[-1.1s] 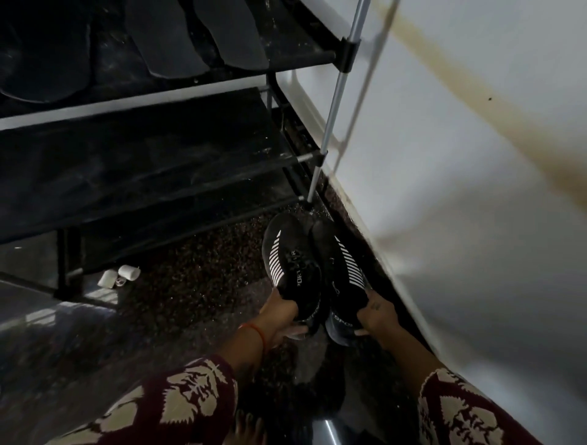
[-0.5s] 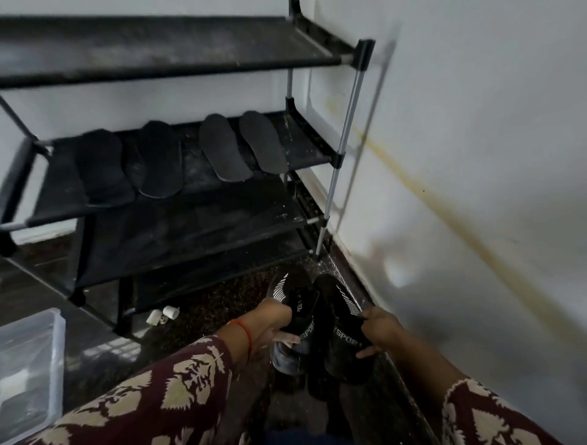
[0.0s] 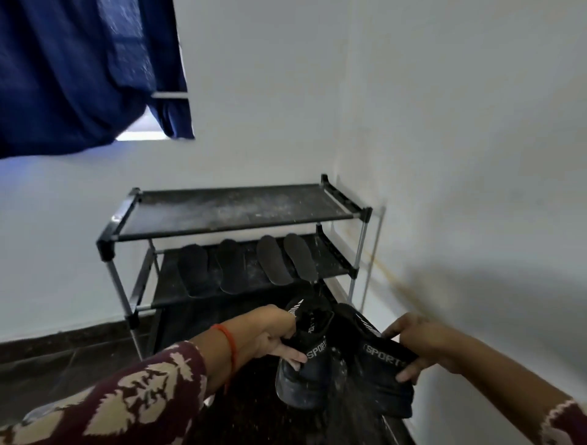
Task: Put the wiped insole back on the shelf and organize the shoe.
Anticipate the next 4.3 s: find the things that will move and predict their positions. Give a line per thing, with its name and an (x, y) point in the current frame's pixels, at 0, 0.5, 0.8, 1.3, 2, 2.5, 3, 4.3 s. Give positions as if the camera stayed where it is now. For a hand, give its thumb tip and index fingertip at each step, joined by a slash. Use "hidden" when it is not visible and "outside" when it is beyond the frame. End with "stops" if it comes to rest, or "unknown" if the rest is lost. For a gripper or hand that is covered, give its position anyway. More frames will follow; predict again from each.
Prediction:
black sport shoe: (305, 353) (229, 241) (204, 196) (213, 198) (219, 195) (219, 196) (203, 199) hidden
black sport shoe: (374, 360) (335, 231) (290, 188) (269, 196) (262, 195) (256, 195) (249, 197) hidden
left hand: (284, 340)/(299, 342) (198, 212)/(215, 223) (176, 178)/(190, 189) (195, 188)/(207, 188) (231, 206)/(209, 176) (235, 206)/(203, 177) (222, 254)/(178, 217) (197, 398)/(193, 374)
right hand: (406, 353)/(382, 352) (386, 199)/(361, 208) (315, 164)/(306, 171) (291, 182)/(279, 176) (257, 210)/(273, 183) (248, 209)/(267, 184) (235, 256)/(268, 226) (200, 389)/(202, 371)

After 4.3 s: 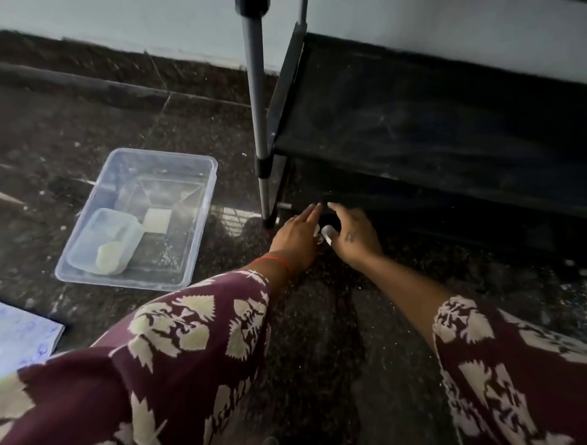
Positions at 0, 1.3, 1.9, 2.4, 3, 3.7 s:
small white bottle: (317, 234) (152, 234) stops
small white bottle: (328, 234) (182, 222) hidden hidden (178, 235) hidden
left hand: (319, 235)/(319, 198) (151, 240)/(156, 222) (150, 238)/(152, 219) (203, 223)/(187, 193) (259, 266)/(249, 233) (135, 258)/(123, 231)
right hand: (326, 225)/(332, 200) (187, 229)/(180, 217) (179, 230)/(172, 224) (217, 237)/(210, 211) (315, 244)/(313, 237) (164, 244)/(160, 239)

